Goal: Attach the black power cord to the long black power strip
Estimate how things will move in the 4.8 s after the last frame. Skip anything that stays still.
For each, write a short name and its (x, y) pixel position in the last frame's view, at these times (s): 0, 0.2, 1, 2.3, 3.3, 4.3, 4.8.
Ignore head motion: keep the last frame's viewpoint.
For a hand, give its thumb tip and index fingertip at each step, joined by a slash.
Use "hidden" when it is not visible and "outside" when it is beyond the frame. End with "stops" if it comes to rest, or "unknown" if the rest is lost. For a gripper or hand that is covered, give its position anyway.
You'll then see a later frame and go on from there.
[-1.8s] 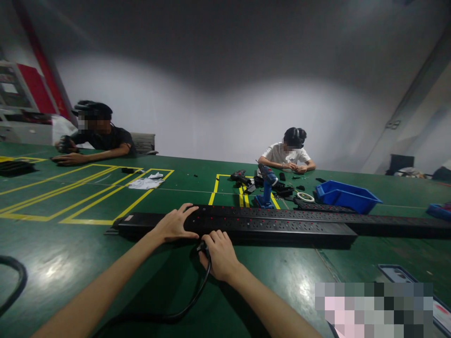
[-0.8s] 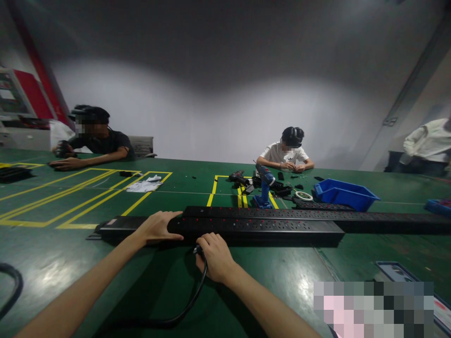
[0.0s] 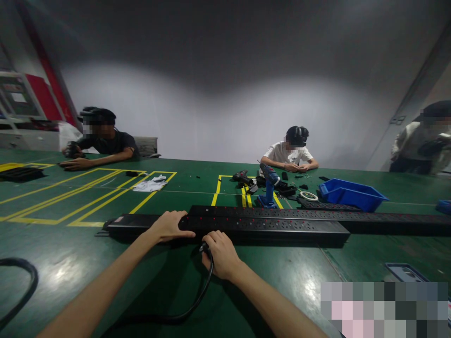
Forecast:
black power cord: (201, 296) (201, 296) (203, 296) (190, 259) (191, 262) (201, 270) (203, 270)
left hand: (192, 233)/(188, 215) (193, 232)/(189, 213) (199, 254)/(215, 247) (221, 214)/(221, 209) (219, 215)/(220, 213) (221, 219)/(223, 216) (221, 219)/(223, 218)
right hand: (207, 254)/(202, 243) (207, 254)/(202, 242) (212, 256)/(207, 238) (212, 252)/(208, 249) (212, 253)/(209, 249) (216, 236)/(207, 245) (217, 223)/(211, 243)

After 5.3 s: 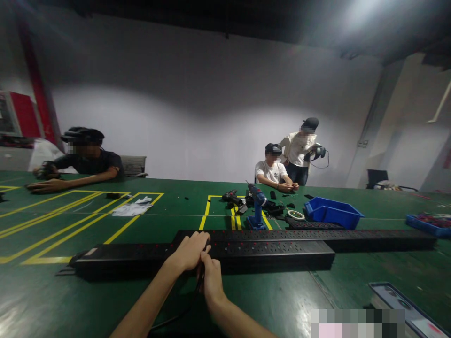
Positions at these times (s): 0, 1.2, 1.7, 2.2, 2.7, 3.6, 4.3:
black power cord: (186, 311) (178, 318) (181, 318) (188, 306) (190, 309) (182, 316) (188, 302)
left hand: (208, 245)/(210, 243) (209, 244)/(207, 242) (210, 245)/(208, 241) (209, 243)/(206, 243) (207, 247)/(210, 244) (204, 249)/(210, 244) (218, 227)/(218, 224)
right hand: (204, 250)/(202, 269) (204, 252)/(201, 270) (207, 254)/(202, 274) (213, 248)/(207, 264) (216, 259)/(209, 253) (208, 264)/(204, 249) (201, 264)/(204, 249)

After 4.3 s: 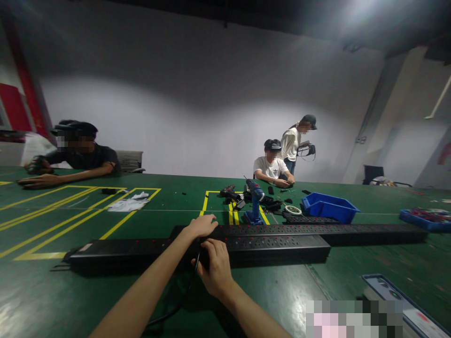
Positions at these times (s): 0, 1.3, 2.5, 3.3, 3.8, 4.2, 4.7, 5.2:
left hand: (216, 223)/(216, 220) (221, 223)/(214, 226) (212, 217)/(214, 221) (194, 237)/(199, 239) stops
right hand: (197, 260)/(201, 245) (199, 257)/(201, 244) (208, 257)/(205, 253) (206, 262)/(203, 254) stops

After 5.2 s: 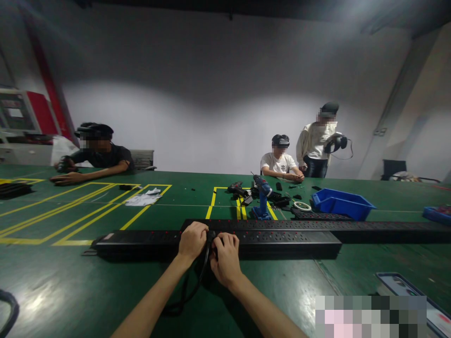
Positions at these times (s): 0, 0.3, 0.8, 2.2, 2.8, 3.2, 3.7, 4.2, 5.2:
right hand: (215, 253)/(212, 246) (213, 246)/(212, 237) (212, 242)/(208, 230) (209, 233)/(208, 230) (213, 241)/(208, 230) (209, 244)/(208, 230) (211, 242)/(209, 230) stops

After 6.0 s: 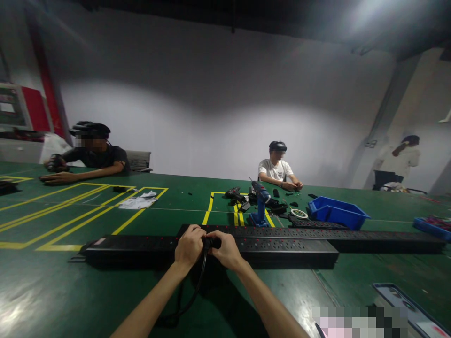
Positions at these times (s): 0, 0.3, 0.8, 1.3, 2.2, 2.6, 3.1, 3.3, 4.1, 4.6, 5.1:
black power cord: (197, 289) (193, 290) (196, 292) (195, 291) (196, 326) (191, 326) (188, 330) (188, 330) (191, 335) stops
left hand: (199, 236)/(207, 234) (199, 236)/(207, 234) (198, 236)/(207, 235) (199, 236)/(207, 235) (198, 231)/(205, 236) (197, 227)/(195, 222) (207, 235)/(195, 222) (206, 235)/(196, 223) (206, 234)/(195, 217) stops
right hand: (209, 249)/(206, 236) (210, 245)/(206, 234) (212, 248)/(206, 235) (211, 244)/(209, 231) (196, 279)/(192, 269) (191, 281)/(189, 268) (179, 299)/(188, 264) (183, 290)/(191, 264) (230, 231)/(226, 230) (236, 240)/(234, 240) unknown

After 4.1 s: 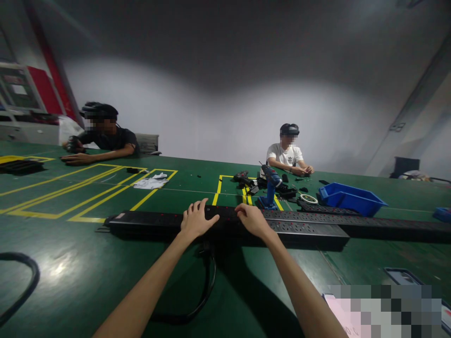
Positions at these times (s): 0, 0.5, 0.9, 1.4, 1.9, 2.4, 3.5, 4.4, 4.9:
long black power strip: (228, 228) (229, 229) (229, 228) (231, 228) (225, 228) (220, 227) stops
left hand: (217, 214)/(206, 198) (216, 216)/(206, 198) (217, 216)/(205, 200) (217, 217)/(207, 199) (213, 216)/(205, 198) (208, 216)/(204, 199) (205, 215)/(198, 198) (202, 216)/(196, 203) (201, 216)/(199, 204)
right hand: (240, 213)/(236, 211) (247, 221)/(245, 221) unknown

